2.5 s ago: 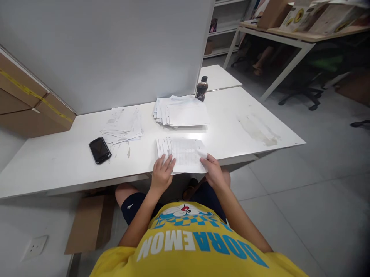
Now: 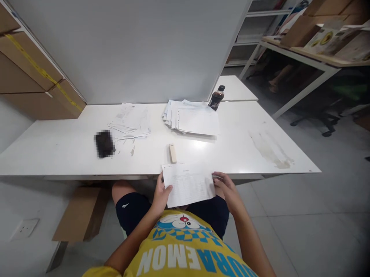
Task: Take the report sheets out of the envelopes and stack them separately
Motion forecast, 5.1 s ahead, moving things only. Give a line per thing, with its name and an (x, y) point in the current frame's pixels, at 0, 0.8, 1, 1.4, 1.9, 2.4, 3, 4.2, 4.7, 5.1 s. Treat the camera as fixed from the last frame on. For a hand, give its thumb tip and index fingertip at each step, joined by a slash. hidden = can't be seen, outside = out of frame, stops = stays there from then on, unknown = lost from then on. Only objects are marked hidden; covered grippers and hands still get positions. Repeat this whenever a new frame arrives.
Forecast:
printed report sheets with tables: (188, 185) (196, 178) (197, 174) (197, 171) (197, 165) (199, 142) (202, 122) (199, 119) stops
white paper set: hidden hidden hidden hidden hidden (134, 120) (134, 119) (170, 173) (181, 156) (182, 157)
left hand: (174, 182)/(165, 169) (175, 177)/(165, 165) (173, 175)/(169, 164) (177, 167)/(180, 158) (171, 167)/(179, 159) (134, 129)/(127, 120) (138, 127)/(132, 123) (142, 164)/(146, 167) (160, 158)/(158, 153) (160, 157)/(158, 155)

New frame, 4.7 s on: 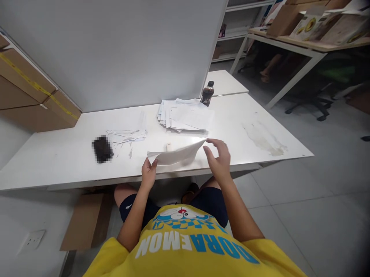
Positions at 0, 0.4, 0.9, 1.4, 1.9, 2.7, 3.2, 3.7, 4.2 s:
white paper set: (176, 155) (178, 155) (177, 151) (179, 154) (183, 157) (189, 172) (187, 178) (188, 173) (188, 170)
cream stapler: (169, 147) (169, 147) (169, 147) (169, 147) (169, 147) (169, 154) (169, 157) hidden hidden
left hand: (156, 158)/(155, 154) (157, 157)/(155, 156) (158, 158)/(156, 154) (159, 159)/(158, 158) (160, 160)/(161, 157) (171, 153)/(175, 145) (173, 148)/(176, 142) (173, 150)/(176, 146) (174, 148)/(174, 142)

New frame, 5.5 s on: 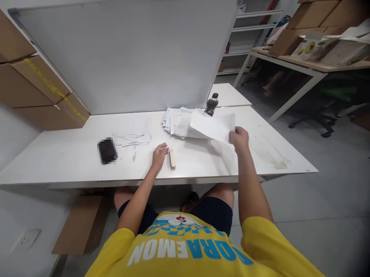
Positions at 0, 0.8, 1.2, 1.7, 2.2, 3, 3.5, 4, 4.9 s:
white paper set: (213, 126) (187, 123) (188, 119) stops
thin set of white sheets: hidden hidden (144, 130) (186, 138) (178, 139) (181, 139) (177, 144) (176, 146) (187, 186)
left hand: (164, 147)/(167, 146) (166, 150)/(168, 147) (139, 137)/(139, 135) (164, 142)/(159, 138) (142, 132)/(133, 126) (134, 127)/(136, 130) (160, 140)/(158, 142) (157, 158)/(137, 148) (161, 171)/(158, 164)
right hand: (230, 134)/(229, 130) (201, 131)/(209, 126) (202, 142)/(204, 137) (198, 142)/(195, 140) (193, 148)/(193, 143) (192, 149)/(193, 145) (192, 152)/(189, 147) (197, 158)/(196, 155) (208, 189)/(208, 179)

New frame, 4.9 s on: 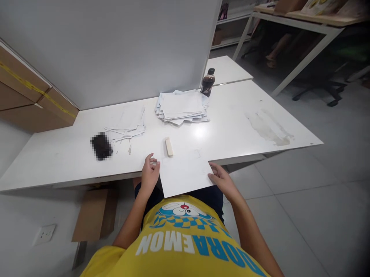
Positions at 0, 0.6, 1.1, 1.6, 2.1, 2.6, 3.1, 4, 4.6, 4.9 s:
thin set of white sheets: (185, 174) (193, 167) (195, 157) (186, 127) (179, 105) stops
white sheets with printed border: hidden hidden hidden hidden hidden hidden (134, 121) (137, 118) (157, 142) (154, 167)
left hand: (158, 162)/(154, 155) (171, 162)/(173, 152) (168, 156)/(175, 154) (174, 157)/(175, 148) (173, 153)/(170, 145) (129, 129)/(132, 127) (137, 130)/(129, 124) (133, 130)/(134, 129) (150, 159)/(148, 161) (150, 192)/(147, 191)
right hand: (207, 174)/(206, 164) (217, 169)/(216, 161) (225, 158)/(222, 148) unknown

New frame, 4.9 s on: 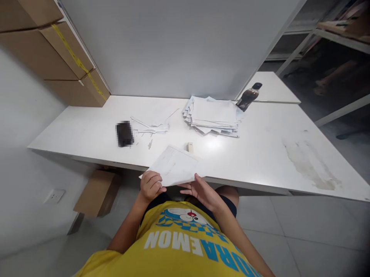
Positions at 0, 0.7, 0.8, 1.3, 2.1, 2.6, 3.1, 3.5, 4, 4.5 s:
white sheets with printed border: (173, 166) (178, 165) (182, 166) (185, 146) (182, 157) (195, 182) (215, 180) (218, 174) (221, 166) (213, 111)
left hand: (166, 190)/(161, 188) (155, 185)/(152, 172) (163, 182)/(157, 169) (159, 154)/(156, 155) (160, 157)/(159, 154) (172, 178)/(164, 162) (181, 175)/(183, 165) (194, 170)/(198, 156) (197, 172)/(200, 158) (171, 153)/(177, 149)
right hand: (193, 174)/(182, 174) (185, 176)/(187, 166) (189, 176)/(191, 165) (210, 162)/(210, 157) (205, 167)/(203, 168) (219, 191)/(219, 174) (242, 194)/(245, 178) (242, 188)/(244, 173) (253, 172)/(248, 160) (241, 116)/(245, 111)

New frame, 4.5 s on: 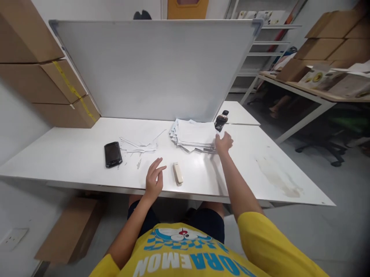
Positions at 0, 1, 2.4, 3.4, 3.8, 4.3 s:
fanned white sheets: hidden (152, 138) (189, 170) (210, 180) (218, 180) (240, 172)
single white sheet: hidden hidden (156, 168) (135, 138) (144, 136) (144, 136)
left hand: (160, 172)/(167, 168) (150, 148)/(152, 148) (169, 183)/(172, 170) (122, 147)/(121, 143) (151, 147)/(146, 136) (175, 155)/(175, 158)
right hand: (219, 136)/(222, 132) (231, 157)/(222, 158) (206, 176)/(205, 176) (229, 190)/(229, 187) (238, 194)/(239, 188) (252, 193)/(272, 181)

